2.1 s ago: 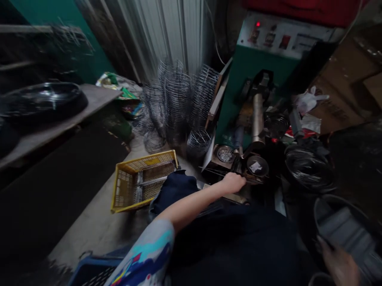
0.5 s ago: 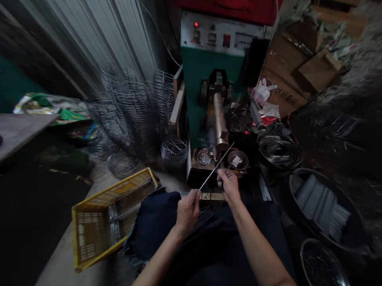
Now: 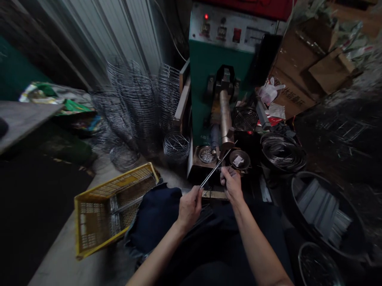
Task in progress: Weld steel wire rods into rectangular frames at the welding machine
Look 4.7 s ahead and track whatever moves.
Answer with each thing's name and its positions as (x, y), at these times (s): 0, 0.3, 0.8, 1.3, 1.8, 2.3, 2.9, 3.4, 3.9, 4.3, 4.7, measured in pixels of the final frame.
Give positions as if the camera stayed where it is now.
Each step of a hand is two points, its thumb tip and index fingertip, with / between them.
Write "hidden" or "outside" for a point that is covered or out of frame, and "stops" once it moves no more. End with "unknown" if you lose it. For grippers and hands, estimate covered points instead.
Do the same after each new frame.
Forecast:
rectangular wire frame with crossbar: (214, 169) (212, 169) (210, 169) (209, 169) (211, 169) (221, 160) (223, 161) (224, 164) (105, 189) (55, 229) hidden
left hand: (201, 191)/(203, 193) (201, 189)/(203, 193) (200, 190)/(203, 192) (201, 187)/(203, 190) (200, 186)/(202, 191) (205, 178)/(205, 183) (205, 175)/(205, 178) (205, 177)/(205, 181) (69, 220)/(76, 217) (48, 242)/(69, 235) (96, 241)/(95, 241)
right hand: (222, 167)/(223, 174) (221, 166)/(222, 171) (221, 166)/(223, 173) (220, 164)/(222, 170) (220, 164)/(221, 169) (225, 160)/(228, 167) (230, 161)/(230, 168) (259, 203)/(257, 203) (260, 202)/(262, 199) (252, 199)/(257, 196) (248, 196)/(254, 195)

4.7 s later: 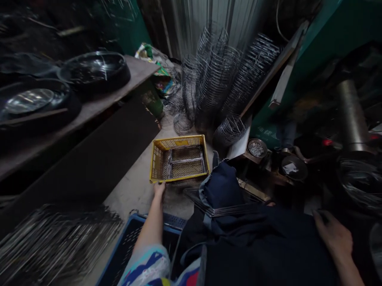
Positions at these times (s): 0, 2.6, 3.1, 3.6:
left hand: (168, 177)/(167, 176) (196, 157)/(195, 157) unknown

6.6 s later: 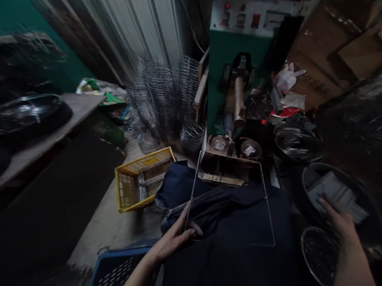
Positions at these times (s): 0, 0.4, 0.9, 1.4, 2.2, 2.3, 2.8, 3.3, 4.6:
rectangular steel wire frame: (230, 199) (223, 196) (225, 189) (223, 186) (228, 188) (230, 190) (230, 190) (236, 189) (232, 153)
straight steel wire rod: hidden (308, 184) (261, 190) (250, 185) (223, 184) (212, 184) (230, 190) (236, 189) (233, 153)
left hand: (194, 227)/(192, 201) (187, 224)/(181, 206) (195, 220)/(185, 200) (194, 218)/(184, 198) (199, 219)/(189, 198) (199, 219)/(190, 198) (195, 224)/(186, 199) (202, 222)/(192, 196) (205, 180)/(197, 160)
right hand: (319, 199)/(322, 196) (310, 206)/(312, 196) (266, 220)/(262, 197) (249, 213)/(247, 191) (229, 225)/(222, 200) (224, 231)/(216, 205) (235, 236)/(228, 208) (243, 237)/(233, 209) (237, 187)/(234, 169)

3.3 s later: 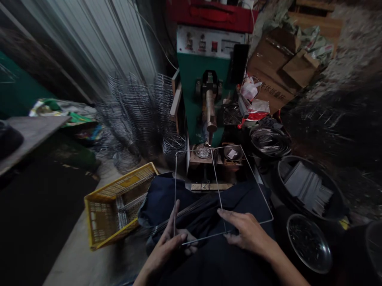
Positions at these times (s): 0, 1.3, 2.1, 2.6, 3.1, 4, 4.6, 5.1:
rectangular steel wire frame: (218, 191) (210, 157) (203, 127) (203, 127) (204, 157) (215, 156) (222, 156) (211, 153)
straight steel wire rod: (218, 191) (212, 157) (202, 125) (201, 126) (205, 156) hidden hidden hidden
left hand: (186, 231)/(176, 207) (187, 188)/(179, 170) (184, 150)/(179, 140) (183, 149)/(177, 140) (181, 188)/(175, 171) unknown
right hand: (229, 237)/(217, 211) (219, 189)/(215, 172) (202, 136)/(208, 138) (206, 137)/(210, 138) (240, 166)/(240, 168) (300, 211)/(301, 212) (300, 240)/(302, 245) (267, 190)/(268, 191)

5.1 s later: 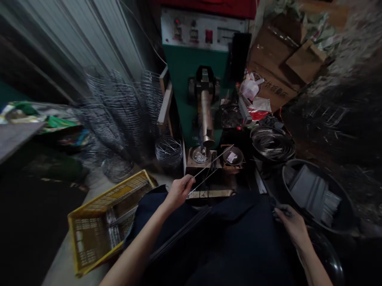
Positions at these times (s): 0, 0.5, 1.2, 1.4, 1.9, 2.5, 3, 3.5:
rectangular steel wire frame: (210, 168) (209, 163) (206, 162) (206, 160) (205, 159) (202, 162) (201, 161) (207, 156)
left hand: (194, 179)/(194, 184) (190, 186)/(191, 190) (189, 186)/(191, 190) (190, 185)/(191, 189) (190, 184)/(192, 187) (189, 183)/(191, 187) (188, 181)/(190, 186) (192, 174)/(193, 180)
right hand: (276, 206)/(276, 206) (230, 180)/(231, 185) unknown

